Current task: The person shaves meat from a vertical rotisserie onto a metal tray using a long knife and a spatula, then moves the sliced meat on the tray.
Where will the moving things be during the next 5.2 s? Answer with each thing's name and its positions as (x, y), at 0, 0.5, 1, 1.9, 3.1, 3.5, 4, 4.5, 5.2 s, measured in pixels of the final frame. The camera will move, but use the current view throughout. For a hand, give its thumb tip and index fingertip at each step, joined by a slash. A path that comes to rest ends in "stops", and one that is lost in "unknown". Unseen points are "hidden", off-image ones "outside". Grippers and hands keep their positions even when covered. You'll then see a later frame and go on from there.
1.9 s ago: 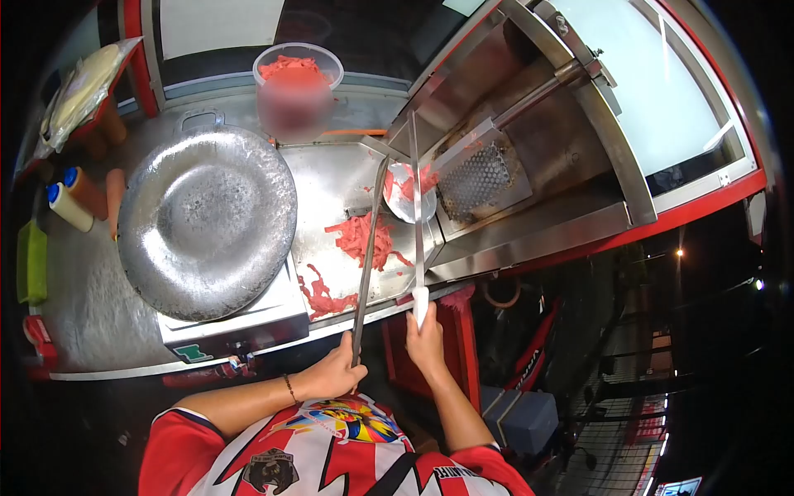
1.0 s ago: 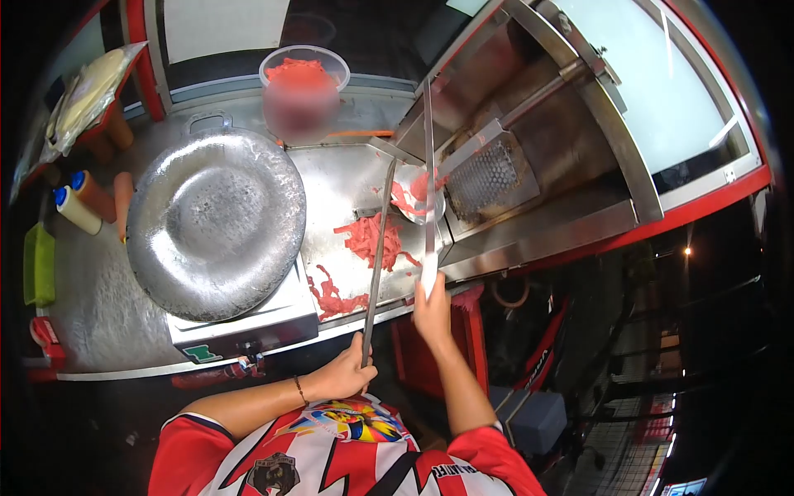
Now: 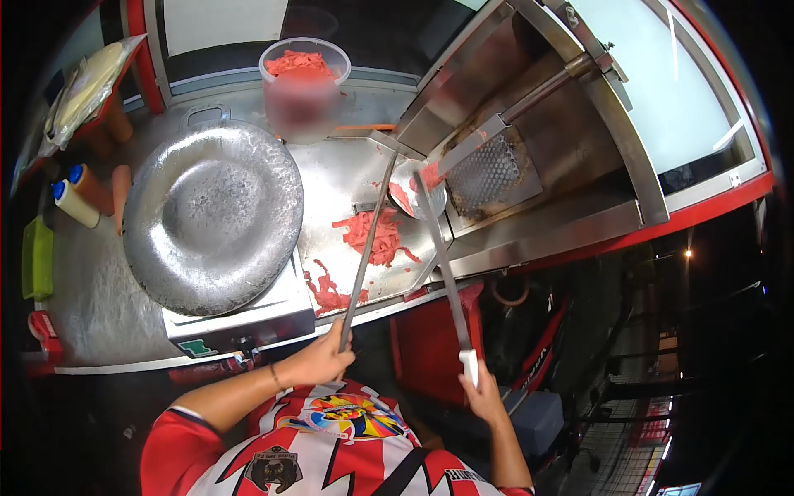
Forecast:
long white-handled knife: (447, 275) (431, 226) (468, 259) (453, 267) (450, 212) (449, 206) (448, 208) (435, 194) (421, 240)
long dark metal spatula: (365, 258) (375, 257) (364, 262) (371, 258) (396, 252) (389, 250) (368, 233) (396, 246) (404, 246)
left hand: (351, 354)/(347, 342) (370, 357)/(363, 346) (347, 372)/(342, 359) (362, 361)/(356, 347) (377, 354)/(366, 337) (375, 344)/(367, 335) (357, 330)/(346, 314) (383, 342)/(368, 317) (397, 340)/(391, 331)
right hand: (460, 375)/(466, 367) (426, 317)/(437, 309) (483, 363)/(488, 354) (469, 367)/(476, 359) (426, 315)/(437, 307) (426, 308)/(436, 302) (425, 312)/(435, 304) (412, 291)/(423, 287) (398, 332)/(409, 328)

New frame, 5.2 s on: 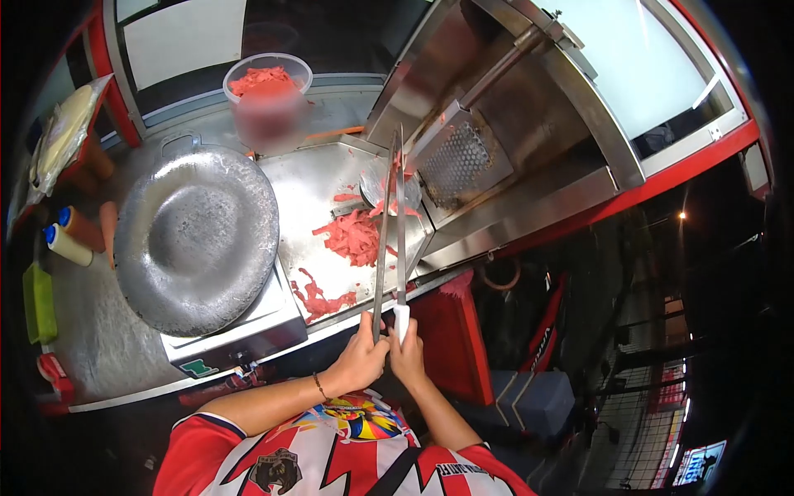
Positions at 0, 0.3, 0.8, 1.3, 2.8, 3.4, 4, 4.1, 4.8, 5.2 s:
long white-handled knife: (401, 236) (404, 266) (402, 246) (403, 265) (416, 276) (409, 190) (415, 265) (413, 260) (435, 288) (457, 284)
long dark metal spatula: (382, 244) (377, 239) (378, 244) (371, 239) (368, 251) (376, 254) (373, 251) (371, 254) (356, 254) (358, 248)
left hand: (387, 338)/(380, 329) (385, 335)/(380, 330) (384, 336)/(379, 331) (371, 337)/(370, 329) (369, 341)/(371, 332) (379, 350)/(373, 344) (379, 348)/(376, 340) (378, 349)/(376, 340) (347, 356)/(347, 349) (348, 343)/(346, 337)
right hand: (390, 329)/(400, 324) (402, 363)/(410, 354) (393, 337)/(403, 332) (404, 359)/(412, 353) (433, 375)/(443, 366) (402, 287)/(411, 282) (427, 362)/(437, 355) (429, 359)/(439, 352) (466, 383)/(470, 371) (476, 385)/(485, 376)

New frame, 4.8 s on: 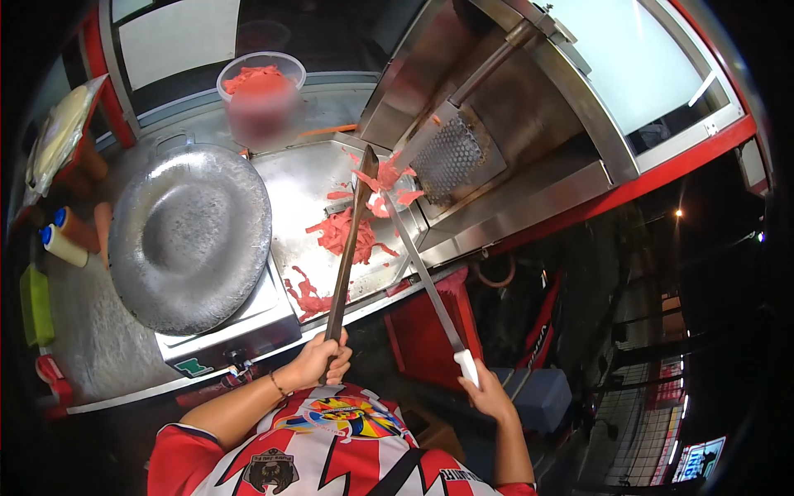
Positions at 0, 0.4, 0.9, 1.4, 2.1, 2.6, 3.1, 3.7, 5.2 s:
long white-handled knife: (429, 285) (451, 281) (441, 260) (401, 195) (400, 234) (414, 278) (432, 285) (396, 195) (400, 185)
long dark metal spatula: (349, 252) (351, 246) (350, 256) (365, 255) (367, 254) (356, 246) (346, 252) (363, 255) (365, 243)
left hand: (341, 354)/(340, 347) (341, 341)/(339, 335) (338, 352)/(336, 348) (364, 350)/(355, 339) (374, 339)/(371, 336) (357, 339)/(357, 333) (339, 347)/(338, 342) (365, 354)/(361, 347) (362, 340)/(359, 335)
right hand: (461, 380)/(465, 369) (471, 383)/(480, 373) (456, 376)/(465, 367) (395, 296)/(403, 292) (401, 331)/(410, 327) (432, 371)/(441, 365) (467, 381)/(475, 374) (386, 295)/(395, 288) (389, 285)/(399, 279)

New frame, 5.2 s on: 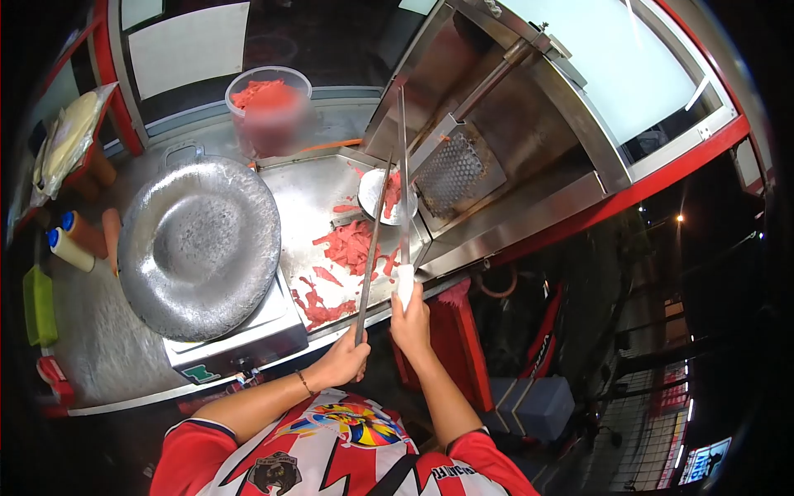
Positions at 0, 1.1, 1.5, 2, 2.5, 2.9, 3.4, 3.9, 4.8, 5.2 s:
long white-handled knife: (404, 198) (403, 203) (396, 237) (405, 284) (398, 244) (403, 281) (399, 270) (410, 247) (413, 298) (437, 295)
long dark metal spatula: (371, 254) (370, 255) (373, 245) (366, 248) (374, 244) (369, 245) (370, 241) (367, 247) (359, 254) (350, 257)
left hand: (368, 348)/(365, 343) (366, 351)/(362, 350) (373, 343)/(371, 342) (366, 340)/(365, 336) (374, 334)/(372, 334) (368, 335)/(368, 330) (371, 333)/(371, 328) (365, 339)/(363, 336) (354, 337)/(354, 333) (333, 351)/(330, 350)
right hand: (394, 295)/(404, 289) (394, 296)/(405, 292) (392, 331)/(402, 328) (409, 373)/(417, 366) (393, 330)/(401, 326) (403, 373)/(410, 365) (397, 362)/(408, 355) (410, 337)/(420, 332) (426, 388)/(433, 381) (463, 389)/(469, 380)

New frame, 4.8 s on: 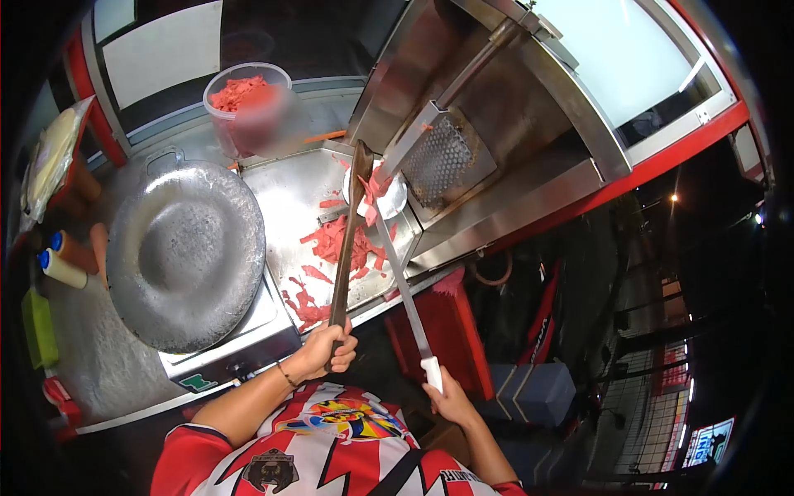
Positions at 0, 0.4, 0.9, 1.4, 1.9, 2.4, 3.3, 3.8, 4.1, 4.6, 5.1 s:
long white-handled knife: (406, 291) (430, 288) (404, 224) (389, 225) (400, 229) (387, 274) (398, 277) (394, 265) (406, 281) (401, 279) (413, 304)
chunk of red kebab meat: (376, 185) (375, 184) (380, 176) (373, 186) (376, 186) (373, 181) (371, 181) (372, 188) (372, 191) (374, 204) (381, 195)
left hand: (346, 337)/(346, 333) (327, 352)/(324, 351) (350, 350)/(346, 342) (360, 345)/(356, 338) (362, 344)/(359, 342) (364, 344)/(361, 339) (359, 345)/(357, 341) (364, 344)/(361, 339) (355, 347)/(353, 341) (360, 340)/(360, 334) (333, 345)/(331, 343)
right hand: (424, 383)/(430, 375) (460, 383)/(466, 373) (402, 330)/(411, 321) (383, 323)/(392, 317) (395, 331)/(404, 325) (393, 374)/(400, 368) (404, 377)/(411, 371) (396, 357)/(406, 350) (423, 378)/(431, 369) (412, 378)/(418, 369) (450, 392)/(455, 380)

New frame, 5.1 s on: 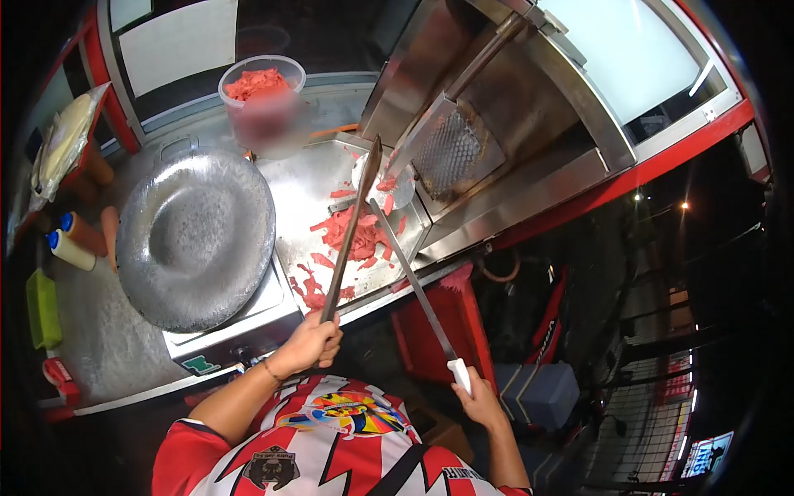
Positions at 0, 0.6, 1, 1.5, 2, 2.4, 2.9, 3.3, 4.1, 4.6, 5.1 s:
long white-handled knife: (419, 295) (456, 301) (454, 292) (455, 291) (451, 259) (432, 245) (391, 270) (415, 252) (415, 273) (419, 262) (432, 324)
long dark metal spatula: (349, 238) (286, 279) (250, 212) (299, 235) (298, 255) (316, 243) (364, 254) (359, 259) (360, 259) (334, 256) (336, 257)
left hand: (338, 331)/(335, 328) (191, 361)/(211, 306) (168, 324)/(183, 258) (248, 314)/(251, 265) (264, 336)/(257, 294) (302, 342)/(306, 324) (365, 347)/(369, 339) (355, 356)/(358, 346) (355, 355)/(358, 345) (328, 347)/(328, 341) (327, 357)/(329, 348)
right hand: (453, 386)/(459, 374) (506, 392)/(508, 371) (491, 380)/(495, 357) (498, 375)/(500, 352) (484, 358)/(488, 334) (448, 345)/(457, 320) (395, 363)/(402, 344) (421, 348)/(432, 325) (420, 373)/(430, 353) (429, 366)/(440, 345) (458, 387)/(466, 364)

